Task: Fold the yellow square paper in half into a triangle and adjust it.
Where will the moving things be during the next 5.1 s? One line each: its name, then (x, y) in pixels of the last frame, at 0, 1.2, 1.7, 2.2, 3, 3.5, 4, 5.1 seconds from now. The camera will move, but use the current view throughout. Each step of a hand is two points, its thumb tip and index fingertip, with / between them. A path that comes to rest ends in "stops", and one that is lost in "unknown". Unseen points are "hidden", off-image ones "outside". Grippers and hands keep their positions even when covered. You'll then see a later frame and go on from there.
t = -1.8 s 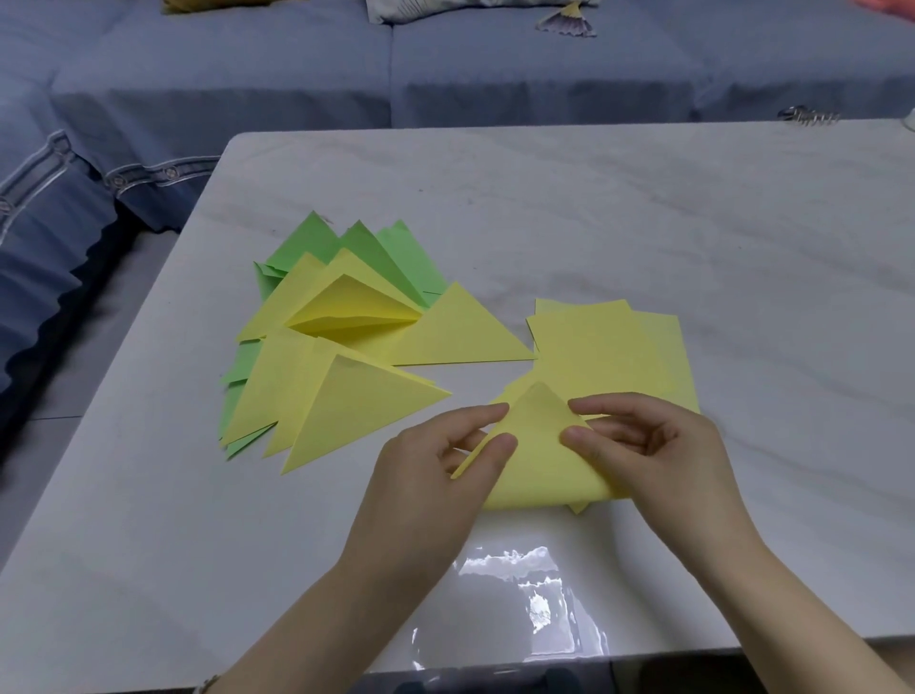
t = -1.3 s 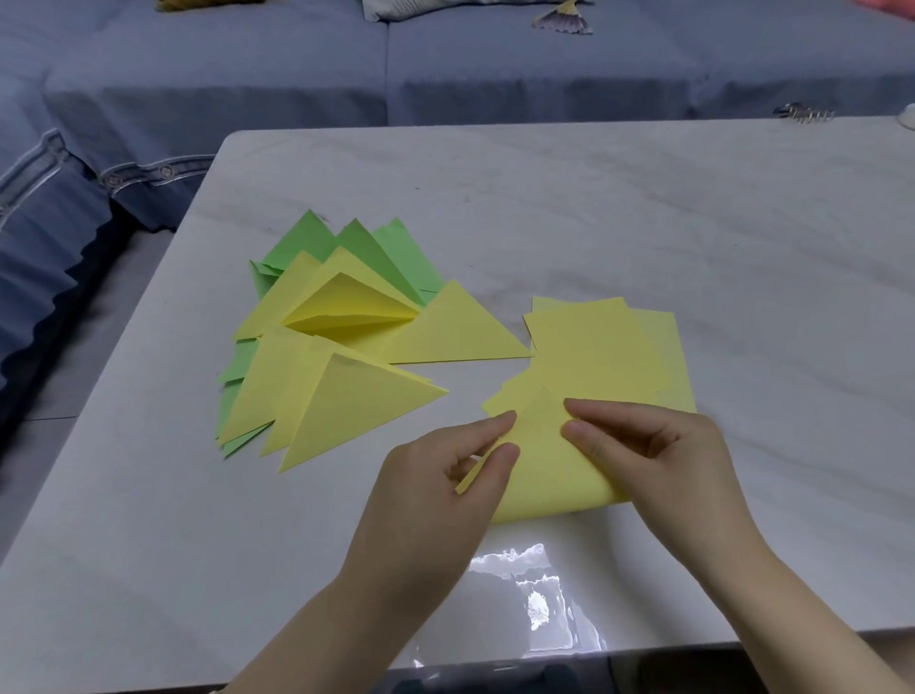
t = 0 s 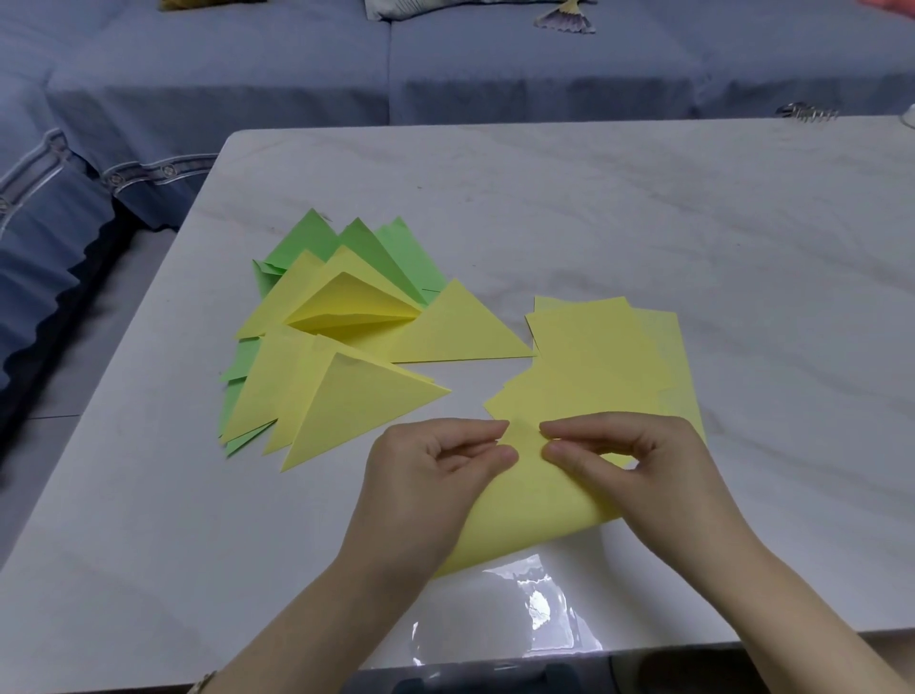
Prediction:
yellow square paper sheet: (526, 494) (470, 472) (474, 470) (477, 470) (481, 470) (344, 405) (371, 418) (371, 418)
yellow square paper sheet: hidden (569, 409) (569, 409) (569, 409) (569, 409) (569, 409) (591, 415) (516, 466)
left hand: (523, 446)/(522, 420) (430, 471)/(431, 471) (430, 469)/(428, 462) (428, 468)/(432, 466) (427, 470)/(427, 463) (426, 388)/(436, 359) (528, 412)/(510, 379) (454, 456)/(452, 455)
right hand: (540, 448)/(539, 442) (478, 489)/(477, 491) (492, 474)/(487, 480) (504, 408)/(508, 400) (507, 579)/(516, 480) (547, 476)/(560, 411) (557, 518)/(573, 468) (568, 449)/(531, 447)

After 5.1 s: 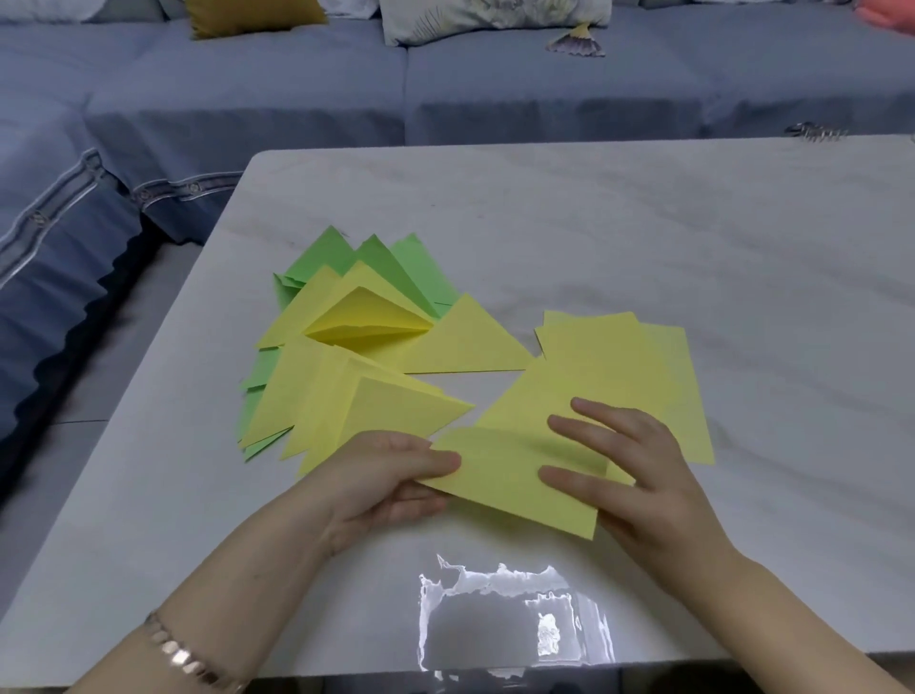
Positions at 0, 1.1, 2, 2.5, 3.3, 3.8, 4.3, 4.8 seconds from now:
yellow square paper sheet: (522, 472) (549, 479) (560, 479) (560, 476) (546, 472) (532, 480) (496, 490) (469, 478)
left hand: (463, 463)/(461, 462) (540, 453)/(556, 410) (541, 449)/(571, 416) (540, 450)/(569, 418) (520, 442)/(544, 406) (507, 444)/(534, 419) (473, 463)/(478, 453) (443, 466)/(445, 463)
right hand: (574, 458)/(538, 455) (537, 449)/(569, 464) (568, 425)/(590, 444) (565, 426)/(589, 439) (565, 433)/(558, 423) (546, 430)/(544, 425) (466, 435)/(459, 431) (456, 492)/(457, 501)

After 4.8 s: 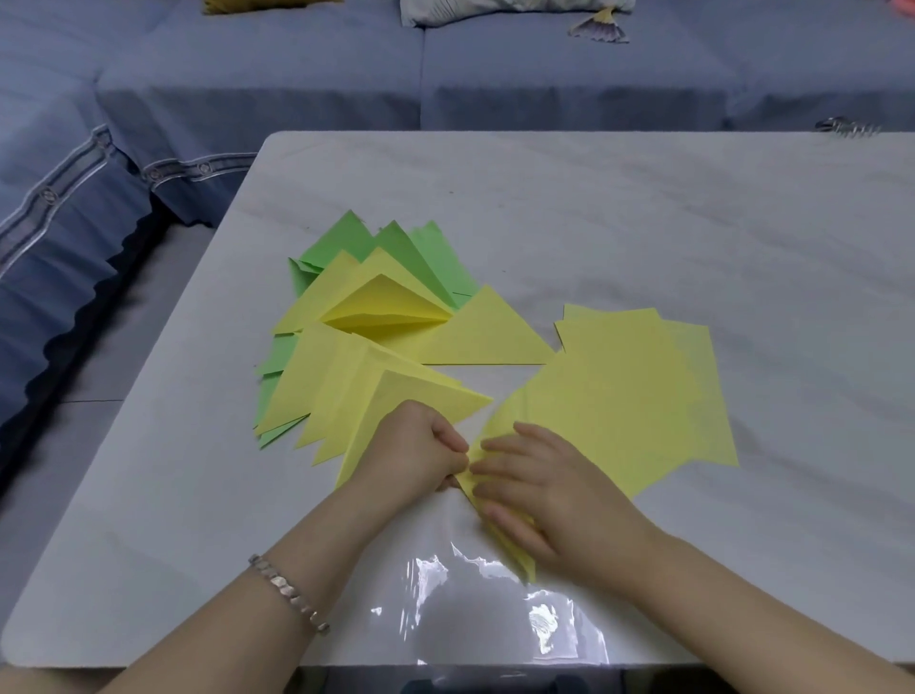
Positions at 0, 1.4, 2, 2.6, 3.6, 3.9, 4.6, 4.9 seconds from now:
yellow square paper sheet: (497, 475) (520, 483) (429, 422) (435, 432) stops
yellow square paper sheet: (579, 412) (579, 412) (579, 412) (615, 435) (553, 463) (584, 488) (609, 497) (618, 498)
left hand: (461, 459)/(463, 456) (454, 454)/(471, 457) (372, 383)/(391, 359) (562, 442)/(526, 393) (492, 432)/(505, 416) (525, 439)/(543, 475) (572, 469)/(577, 416) (574, 463)/(584, 423)
right hand: (479, 488)/(477, 495) (521, 551)/(516, 423) (566, 481)/(576, 419) (595, 527)/(614, 486) (582, 493)/(559, 496) (559, 478)/(569, 486) (565, 453)/(598, 441) (569, 451)/(598, 430)

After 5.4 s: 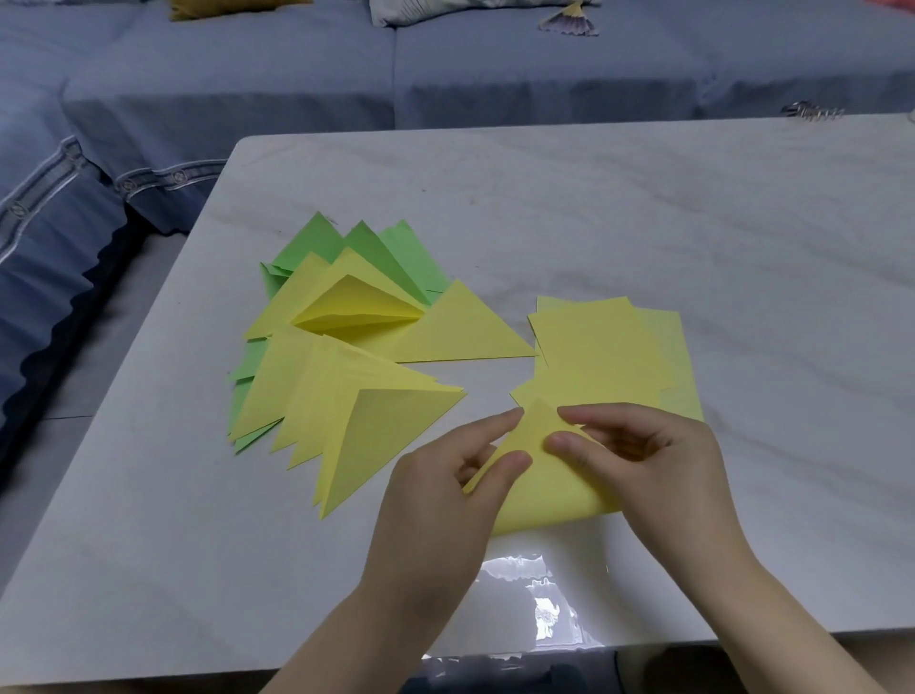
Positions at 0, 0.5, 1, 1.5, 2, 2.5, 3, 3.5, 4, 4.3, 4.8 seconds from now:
yellow square paper sheet: (545, 482) (536, 485) (526, 504) (470, 459) (474, 460) (474, 457) (477, 460) (479, 459) (481, 463) (421, 387) (424, 382)
left hand: (531, 448)/(540, 409) (517, 443)/(537, 414) (501, 465)/(505, 465) (427, 442)/(432, 452) (429, 436)/(435, 439) (429, 436)/(432, 441) (427, 436)/(431, 441) (429, 438)/(433, 441) (426, 427)/(433, 431) (375, 349)/(380, 309) (509, 436)/(522, 418)
right hand: (538, 439)/(553, 418) (540, 432)/(543, 421) (487, 464)/(480, 456) (496, 451)/(492, 460) (489, 474)/(481, 481) (494, 441)/(486, 446) (486, 415)/(478, 374) (492, 548)/(500, 468) (532, 560)/(543, 562) (569, 450)/(578, 399) (623, 530)/(601, 484)

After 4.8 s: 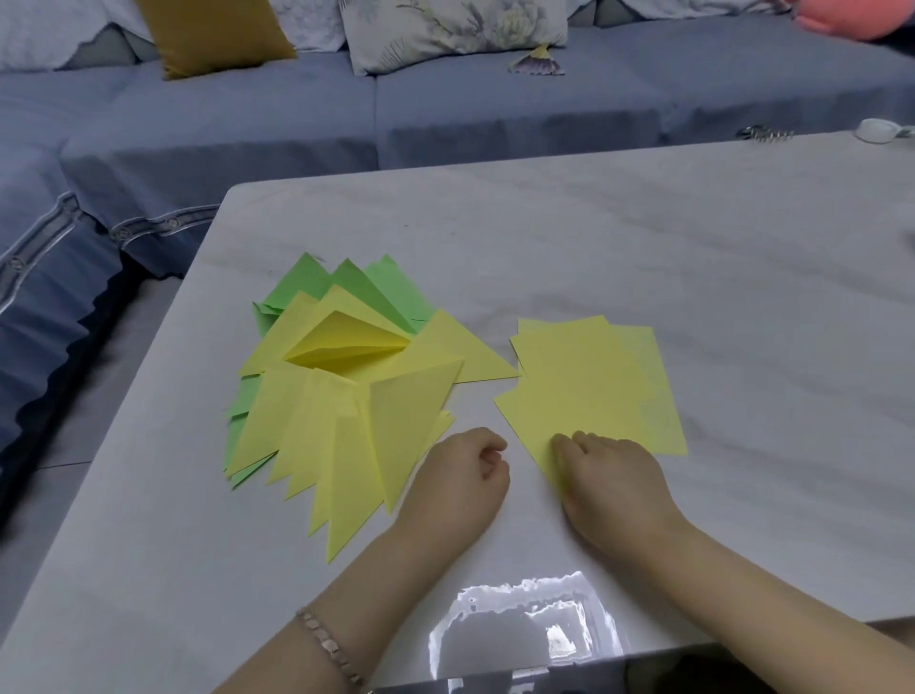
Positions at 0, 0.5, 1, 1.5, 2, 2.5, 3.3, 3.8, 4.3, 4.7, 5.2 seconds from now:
yellow square paper sheet: (568, 414) (573, 423) (521, 434) (503, 473) (516, 481) (520, 477) (521, 482) (521, 489) (521, 503) (515, 508) (518, 515)
left hand: (495, 454)/(507, 437) (561, 436)/(559, 441) (492, 425)/(495, 411) (438, 483)/(475, 457) (510, 463)/(510, 417) (505, 461)/(516, 455) (507, 448)/(514, 430) (505, 451)/(523, 447) (517, 471)/(511, 449) (512, 466)/(508, 449) (508, 465)/(513, 459)
right hand: (612, 540)/(587, 496) (561, 493)/(562, 448) (566, 464)/(539, 461) (519, 471)/(528, 477) (521, 458)/(532, 454) (540, 445)/(554, 450) (535, 447)/(537, 428) (534, 450)/(529, 432) (531, 460)/(526, 446) (521, 458)/(517, 447) (524, 458)/(514, 449)

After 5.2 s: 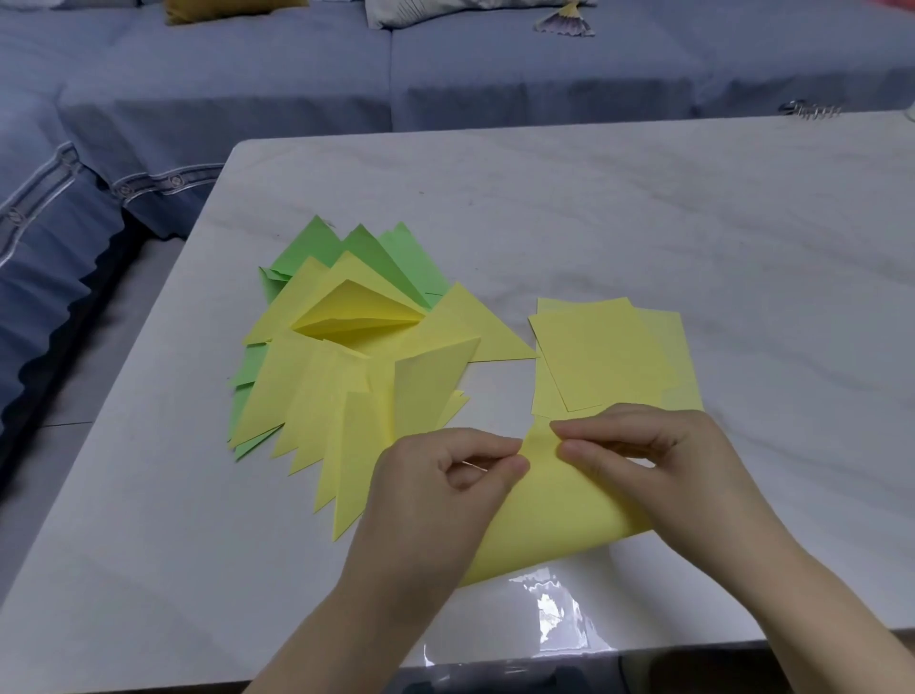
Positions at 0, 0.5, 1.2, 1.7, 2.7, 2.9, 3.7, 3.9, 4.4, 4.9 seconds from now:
yellow square paper sheet: (548, 511) (551, 462) (516, 445) (507, 454) (508, 461) (507, 462) (444, 414) (446, 401) stops
left hand: (534, 455)/(542, 450) (524, 428)/(532, 434) (476, 430)/(478, 427) (453, 429)/(477, 422) (462, 428)/(473, 419) (462, 427)/(473, 418) (384, 425)/(402, 392) (400, 424)/(426, 382) (503, 436)/(516, 423) (493, 437)/(510, 422)
right hand: (550, 448)/(542, 440) (533, 413)/(533, 393) (526, 450)/(546, 424) (541, 498)/(525, 482) (526, 416)/(523, 376) (513, 469)/(519, 391) (567, 444)/(573, 407) (564, 405)/(579, 379) (556, 395)/(591, 397) (587, 445)/(602, 418)

